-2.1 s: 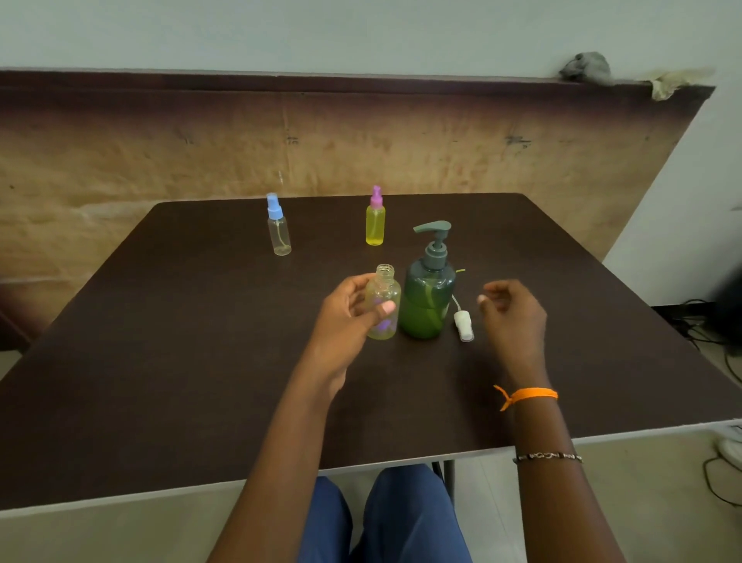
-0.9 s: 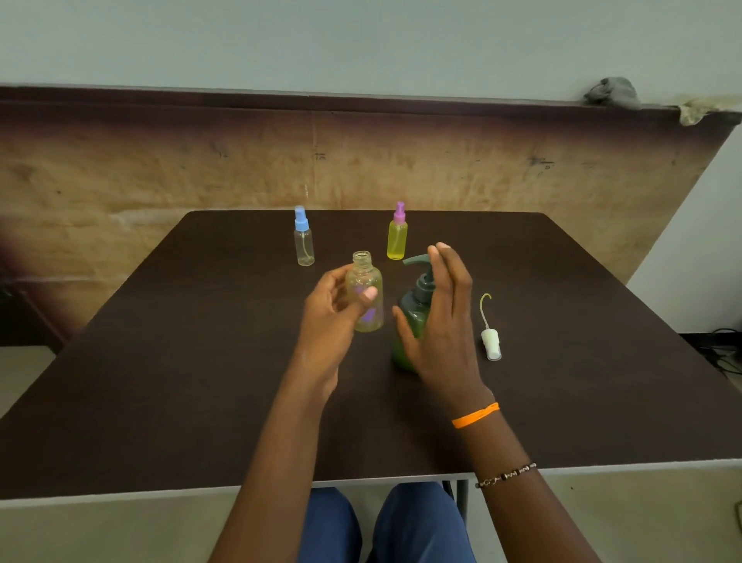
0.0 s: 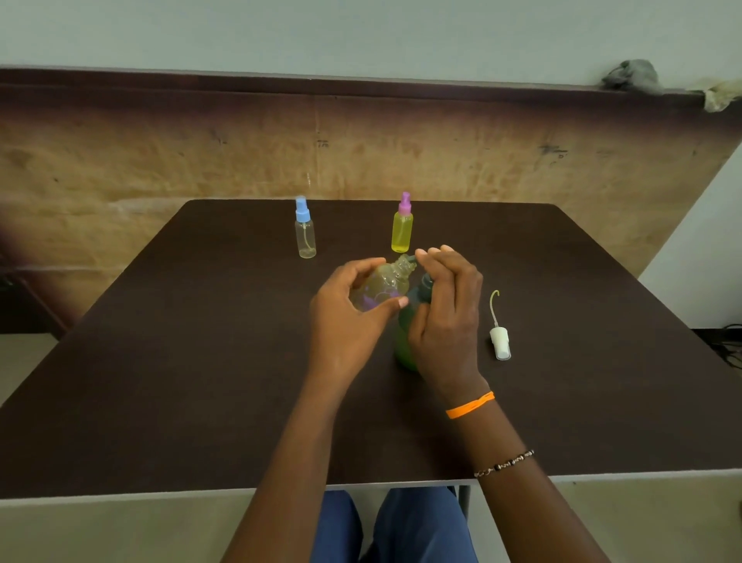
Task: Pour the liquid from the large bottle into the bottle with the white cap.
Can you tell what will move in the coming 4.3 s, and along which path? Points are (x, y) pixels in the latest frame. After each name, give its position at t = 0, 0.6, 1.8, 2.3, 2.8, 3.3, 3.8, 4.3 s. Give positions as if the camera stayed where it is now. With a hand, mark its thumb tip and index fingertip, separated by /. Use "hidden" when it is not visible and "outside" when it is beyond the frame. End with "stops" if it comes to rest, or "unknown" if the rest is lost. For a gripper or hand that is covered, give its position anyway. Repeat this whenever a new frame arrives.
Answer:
right hand: (437, 273)/(426, 249) (430, 276)/(426, 251) (439, 284)/(421, 258) (440, 273)/(422, 259) (444, 271)/(424, 260) (439, 285)/(421, 263) (426, 281)/(418, 262) (416, 284)/(419, 265)

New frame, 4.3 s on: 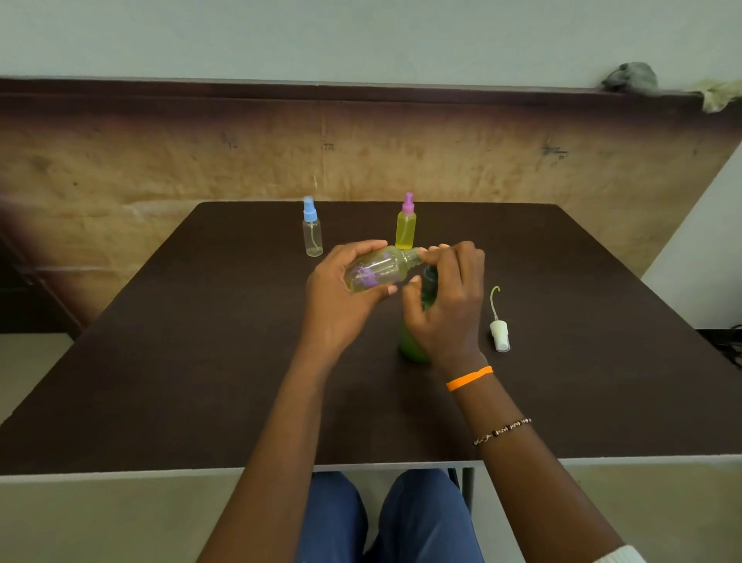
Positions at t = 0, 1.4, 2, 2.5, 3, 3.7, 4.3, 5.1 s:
right hand: (418, 275)/(421, 258) (424, 286)/(423, 254) (423, 281)/(422, 255) (422, 284)/(422, 257) (441, 276)/(425, 256) (448, 265)/(427, 249) (446, 258)/(427, 253) (449, 258)/(424, 248)

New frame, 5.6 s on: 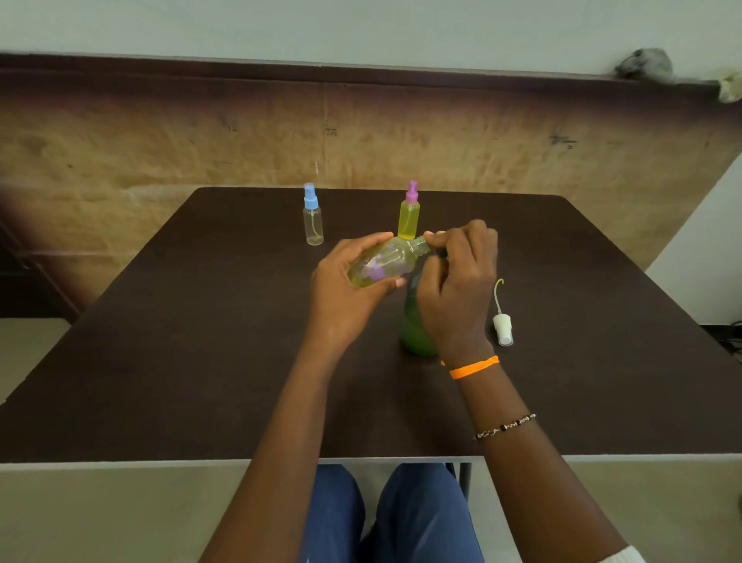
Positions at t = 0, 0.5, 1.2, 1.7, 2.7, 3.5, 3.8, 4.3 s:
left hand: (404, 282)/(389, 233) (404, 282)/(388, 233) (404, 281)/(389, 230) (405, 282)/(389, 233) (388, 284)/(391, 232) (393, 287)/(377, 242) (396, 289)/(380, 249) (395, 290)/(379, 250)
right hand: (445, 255)/(429, 243) (429, 259)/(425, 244) (431, 260)/(430, 248) (433, 262)/(431, 248) (452, 259)/(433, 244) (453, 255)/(430, 242) stops

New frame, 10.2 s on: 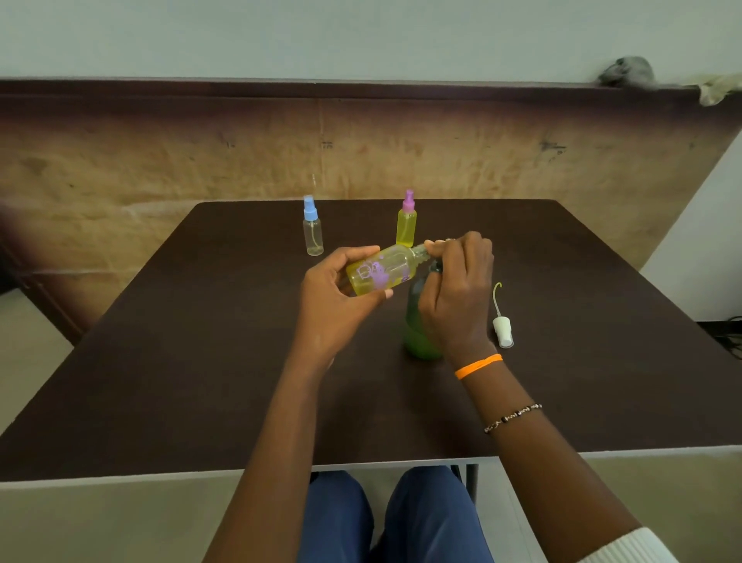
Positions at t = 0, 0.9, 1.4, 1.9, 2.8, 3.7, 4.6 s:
right hand: (446, 266)/(431, 252) (452, 268)/(431, 253) (429, 268)/(432, 257) (431, 276)/(431, 248) (435, 274)/(430, 248) (444, 265)/(432, 253) (454, 260)/(432, 249)

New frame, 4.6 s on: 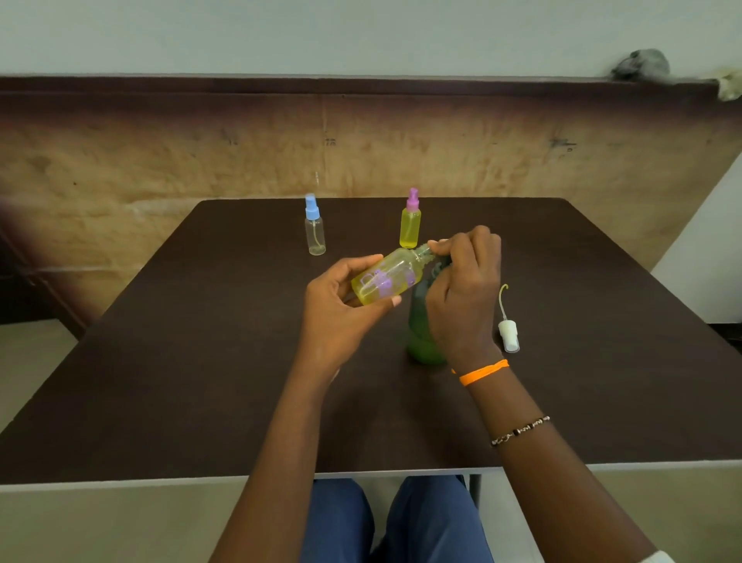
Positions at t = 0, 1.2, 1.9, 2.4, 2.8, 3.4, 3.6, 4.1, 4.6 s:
right hand: (458, 263)/(435, 251) (459, 260)/(436, 251) (454, 265)/(434, 253) (431, 267)/(436, 259) (441, 273)/(435, 262) (439, 272)/(439, 268) (441, 263)/(438, 263) (441, 256)/(437, 257) (439, 269)/(437, 262)

